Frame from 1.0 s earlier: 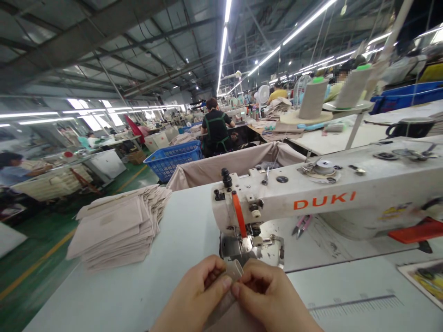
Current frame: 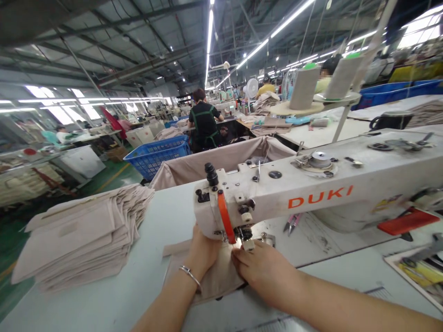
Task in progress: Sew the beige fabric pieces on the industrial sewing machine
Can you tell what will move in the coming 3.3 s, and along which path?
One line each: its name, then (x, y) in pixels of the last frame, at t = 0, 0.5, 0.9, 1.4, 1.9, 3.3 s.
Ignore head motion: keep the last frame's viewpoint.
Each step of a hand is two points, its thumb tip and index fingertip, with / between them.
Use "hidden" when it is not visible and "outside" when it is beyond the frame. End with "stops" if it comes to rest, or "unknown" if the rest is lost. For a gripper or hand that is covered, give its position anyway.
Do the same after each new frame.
beige fabric pouch piece: (211, 272) (201, 272) (197, 273) (195, 273) (193, 271) (196, 260)
left hand: (230, 229)/(228, 226) (221, 261)/(236, 251) (216, 260)/(236, 250) (219, 260)/(235, 253) (218, 262)/(235, 253) (215, 255)/(234, 246)
right hand: (244, 269)/(238, 270) (240, 279)/(236, 274) (236, 280)/(234, 275) (239, 281)/(234, 275) (238, 279)/(233, 274) (244, 272)/(236, 276)

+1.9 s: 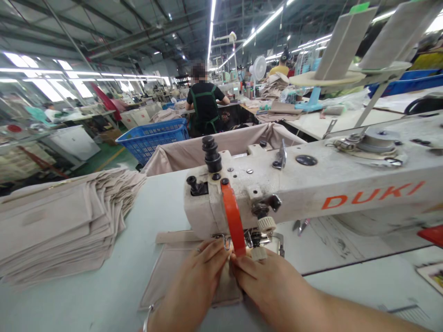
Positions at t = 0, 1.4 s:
beige fabric pouch piece: (186, 272) (189, 260)
left hand: (215, 263)/(235, 253) (212, 254)/(236, 245)
right hand: (239, 282)/(232, 275) (247, 277)/(236, 280)

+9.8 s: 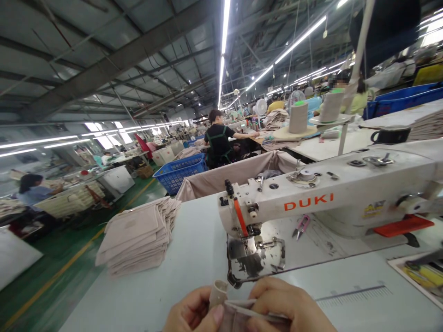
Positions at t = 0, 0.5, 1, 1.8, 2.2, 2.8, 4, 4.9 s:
beige fabric pouch piece: (232, 315) (226, 313) (223, 271) (219, 264) (219, 265) (221, 263) (222, 250) (216, 244)
right hand: (248, 324)/outside (245, 330)/(241, 328) (251, 275)/(246, 269) (253, 277)/(246, 269) (252, 278)/(245, 270) (264, 252)/(264, 250) (259, 277)/(252, 279) (259, 266)/(251, 261)

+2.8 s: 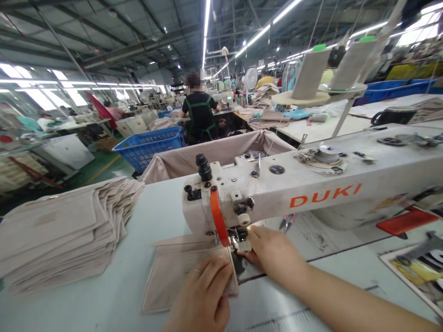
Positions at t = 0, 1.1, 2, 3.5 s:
beige fabric pouch piece: (188, 275) (190, 257) (183, 247) (199, 300)
left hand: (217, 286)/(233, 267) (223, 279)/(237, 273) (223, 260)/(232, 261) (212, 259)/(222, 259)
right hand: (247, 251)/(247, 250) (240, 295)/(231, 295) (240, 274)/(230, 267) (235, 290)/(224, 277)

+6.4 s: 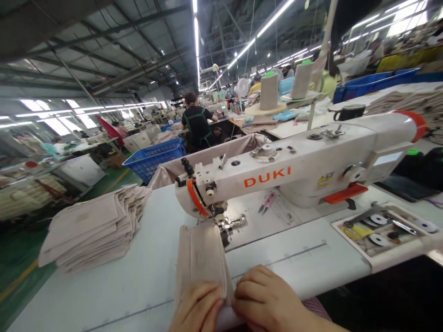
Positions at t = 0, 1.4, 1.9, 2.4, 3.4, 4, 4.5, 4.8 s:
beige fabric pouch piece: (204, 266) (200, 262) (197, 249) (199, 238) (187, 214) (178, 243) (190, 250) (186, 244)
right hand: (238, 314)/(232, 313) (232, 300)/(226, 295) unknown

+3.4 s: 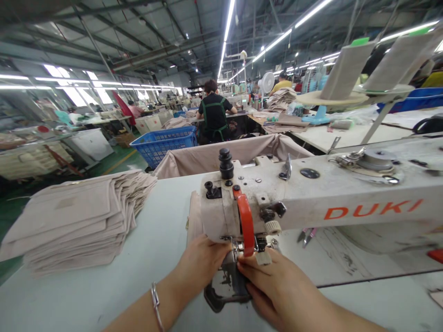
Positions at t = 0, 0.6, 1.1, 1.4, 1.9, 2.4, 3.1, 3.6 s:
beige fabric pouch piece: (201, 226) (186, 272) (201, 288) (196, 277) (192, 259) (197, 235) (193, 248) (192, 244)
left hand: (228, 248)/(235, 251) (230, 267)/(238, 263) (249, 330)/(245, 300) (241, 307)/(248, 290) (233, 278)/(242, 268) (222, 260)/(231, 258) (232, 260)/(241, 267) (230, 253)/(238, 258)
right hand: (253, 281)/(235, 269) (254, 283)/(239, 281) (253, 287)/(248, 294) (254, 282)/(244, 287) (260, 282)/(247, 279) (263, 255)/(262, 262) (251, 267)/(242, 273) (252, 260)/(245, 269)

